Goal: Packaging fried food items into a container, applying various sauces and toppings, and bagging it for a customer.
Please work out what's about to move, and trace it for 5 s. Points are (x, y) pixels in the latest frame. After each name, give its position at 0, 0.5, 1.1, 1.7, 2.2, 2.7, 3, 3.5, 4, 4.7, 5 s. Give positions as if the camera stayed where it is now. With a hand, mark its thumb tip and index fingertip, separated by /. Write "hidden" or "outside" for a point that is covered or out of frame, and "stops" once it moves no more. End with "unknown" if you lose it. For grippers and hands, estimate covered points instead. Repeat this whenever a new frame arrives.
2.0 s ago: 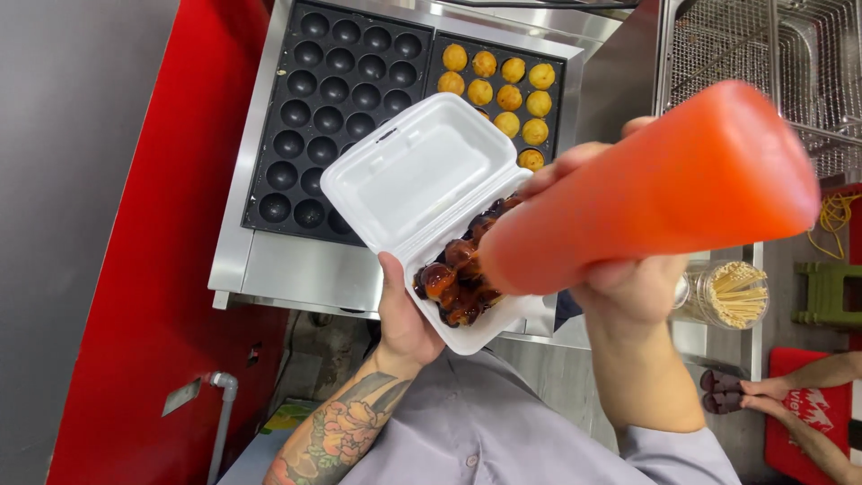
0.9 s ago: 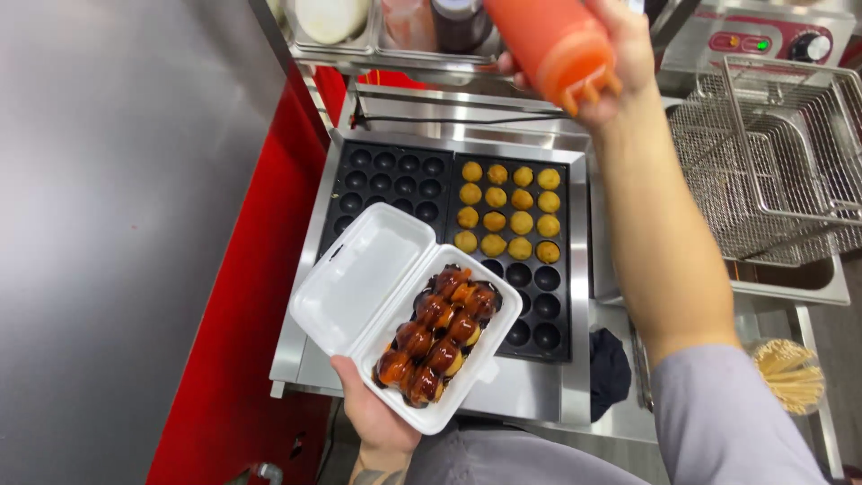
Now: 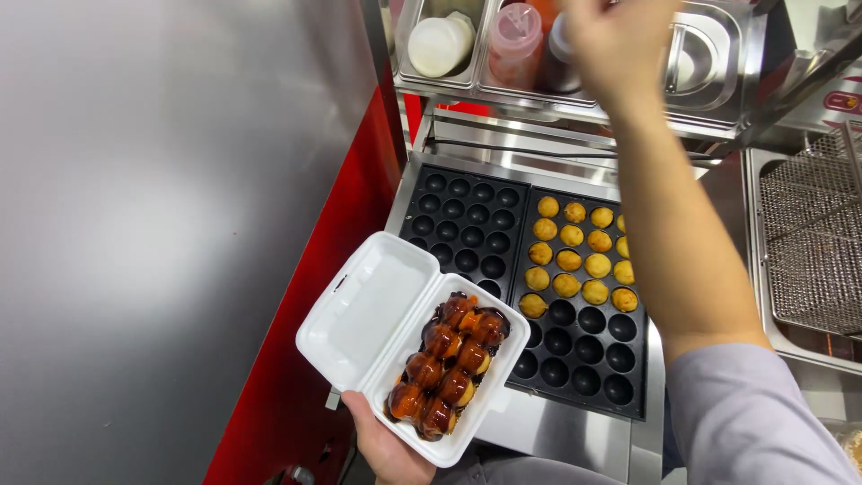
white foam clamshell box: (411, 344) (420, 361) (483, 400) (515, 417) (519, 423) (534, 434) (522, 420) (533, 432) (525, 427) (527, 420) (538, 426)
white mayonnaise squeeze bottle: (439, 44) (457, 52) (682, 414) outside outside (777, 472) outside (732, 449) (730, 465) (711, 475) (781, 444)
left hand: (344, 392)/(380, 344) (350, 409)/(392, 362) (422, 433)/(479, 389) (468, 467)/(522, 421) (467, 464)/(524, 422) (473, 466)/(527, 426) (478, 459)/(530, 423) (484, 463)/(535, 424) (469, 446)/(514, 407) (469, 430)/(518, 396) (470, 436)/(520, 401)
right hand: (565, 1)/(582, 13) (455, 65)/(467, 21) (757, 469)/(668, 359) outside/(672, 479) outside/(688, 480) outside/(785, 457) outside/(670, 461) (713, 466)/(720, 411) (732, 482)/(708, 431) outside/(686, 434) (773, 457)/(766, 396)

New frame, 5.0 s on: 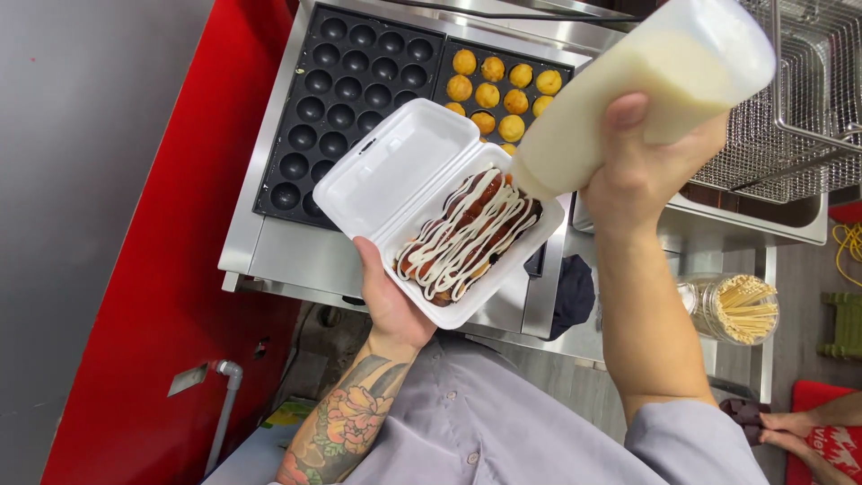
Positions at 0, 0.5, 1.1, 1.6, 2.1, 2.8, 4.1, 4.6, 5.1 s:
white foam clamshell box: (431, 210) (406, 190) (291, 147) (249, 127) (236, 146) (257, 186) hidden hidden (392, 196)
white mayonnaise squeeze bottle: (640, 97) (546, 87) outside outside hidden outside outside stops
stainless steel pan lid: hidden hidden outside outside outside outside outside outside (590, 177)
left hand: (351, 236)/(413, 195) (342, 222)/(407, 181) (210, 191)/(287, 139) (162, 173)/(248, 118) (151, 196)/(226, 131) (193, 243)/(242, 197) unknown
right hand: (624, 108)/(635, 62) (520, 116)/(529, 70) outside outside outside outside outside outside (605, 174)/(615, 153)

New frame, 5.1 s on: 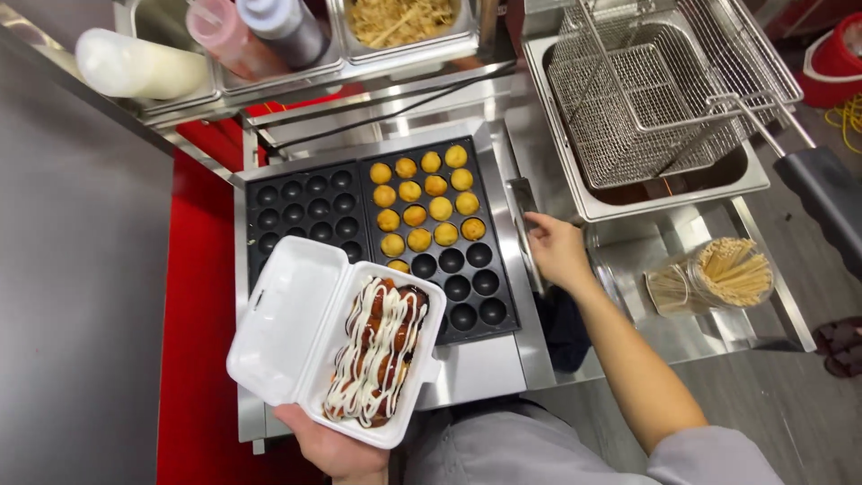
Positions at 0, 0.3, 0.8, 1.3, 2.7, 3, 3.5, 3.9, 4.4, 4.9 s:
white foam clamshell box: (334, 337) (358, 368) (342, 361) (308, 367) (306, 355) (301, 355) (301, 353) (292, 351) (297, 352) (275, 331)
stainless steel pan lid: (525, 236) (522, 243) (515, 239) (458, 260) stops
pair of wooden skewers: (397, 19) (397, 19) (397, 19) hidden hidden outside outside outside outside outside
left hand: outside/(319, 423) (294, 455)/(321, 378) (283, 441)/(316, 366) (248, 451)/(276, 382) (239, 431)/(270, 372) (235, 432)/(265, 373) (235, 432)/(263, 370) (227, 429)/(257, 366) (230, 433)/(258, 371) (204, 407)/(248, 326)
right hand: (526, 234)/(528, 213) (511, 252)/(506, 243) (516, 226)/(516, 232) (354, 40)/(318, 32) outside outside outside outside outside outside

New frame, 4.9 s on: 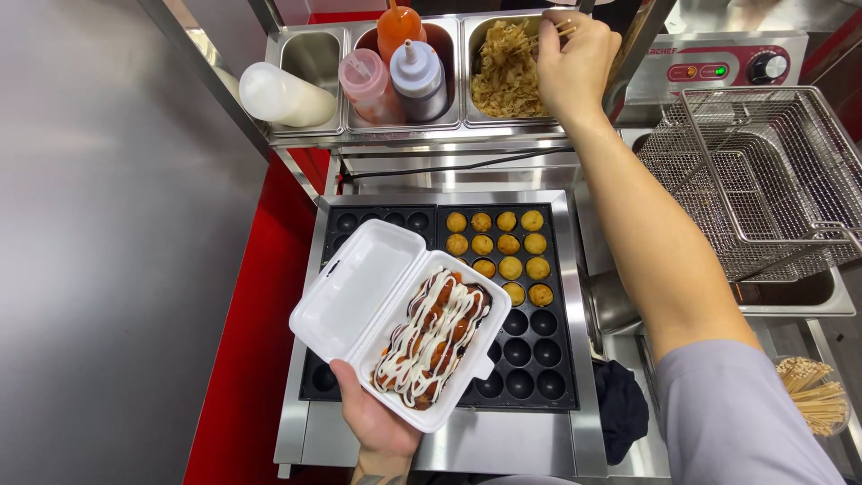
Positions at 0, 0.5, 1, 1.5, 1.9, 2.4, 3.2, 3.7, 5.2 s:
white foam clamshell box: (397, 321) (394, 315) (397, 321) (402, 313) (407, 273) (413, 268) (430, 287) (421, 297) (418, 301)
pair of wooden skewers: (552, 32) (535, 50) (533, 68) (540, 53) (554, 50) (572, 70) (549, 278) (565, 288) (507, 324)
clump of bonito flakes: (509, 44) (499, 57) (495, 87) (497, 76) (507, 71) (525, 86) (474, 267) (468, 283) (466, 288)
left hand: (331, 361)/(373, 310) (329, 351)/(378, 299) (337, 360)/(382, 309) (341, 348)/(385, 302) (356, 298)/(393, 260) (362, 288)/(400, 252) (376, 310)/(416, 278) (368, 322)/(409, 287) (365, 329)/(406, 296)
right hand: (548, 18)/(546, 15) (538, 31)/(535, 25) (536, 47)/(532, 47) (551, 34)/(543, 35) (564, 33)/(552, 32) (585, 52)/(574, 52) (569, 272)/(562, 261) (589, 284)/(580, 271) (532, 325)/(523, 317)

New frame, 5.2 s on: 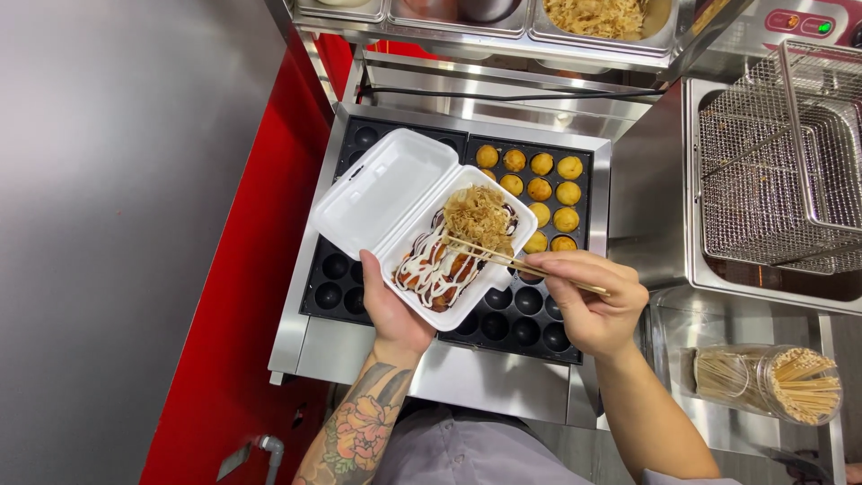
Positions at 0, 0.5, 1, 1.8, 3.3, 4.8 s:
white foam clamshell box: (423, 225) (419, 228) (401, 252) (419, 250) outside hidden
pair of wooden skewers: (525, 267) (540, 248) outside (610, 21) hidden hidden
clump of bonito flakes: (478, 217) (474, 215) (453, 239) (482, 277) hidden hidden
left hand: (362, 251)/(409, 217) (358, 255)/(406, 220) (336, 286)/(381, 243) (334, 296)/(410, 263) outside/(590, 454) unknown
right hand: (550, 269)/(543, 260) (578, 250)/(566, 237) (584, 15)/(580, 2) (490, 122)/(435, 161) outside outside

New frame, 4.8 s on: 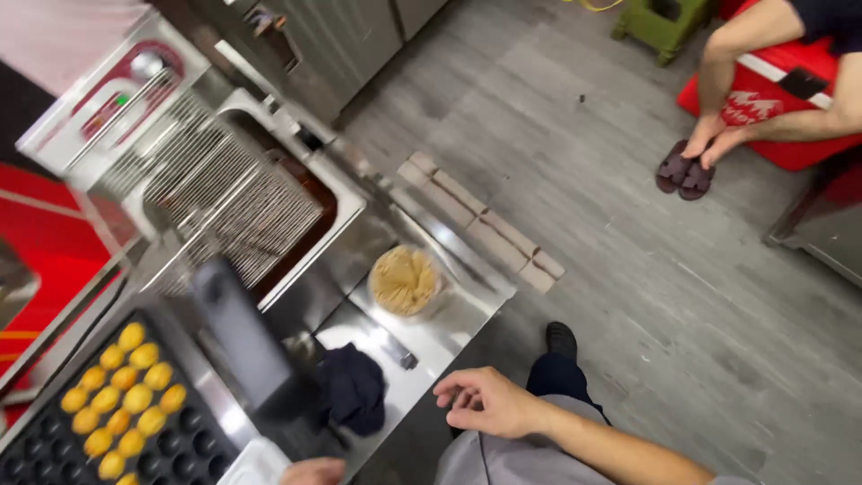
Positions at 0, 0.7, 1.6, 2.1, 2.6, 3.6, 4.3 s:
clear plastic bag: hidden hidden outside outside outside (517, 123) (542, 406)
right hand: (448, 410)/(434, 388) outside outside outside outside (477, 114)/(482, 112) (476, 367)/(455, 374)

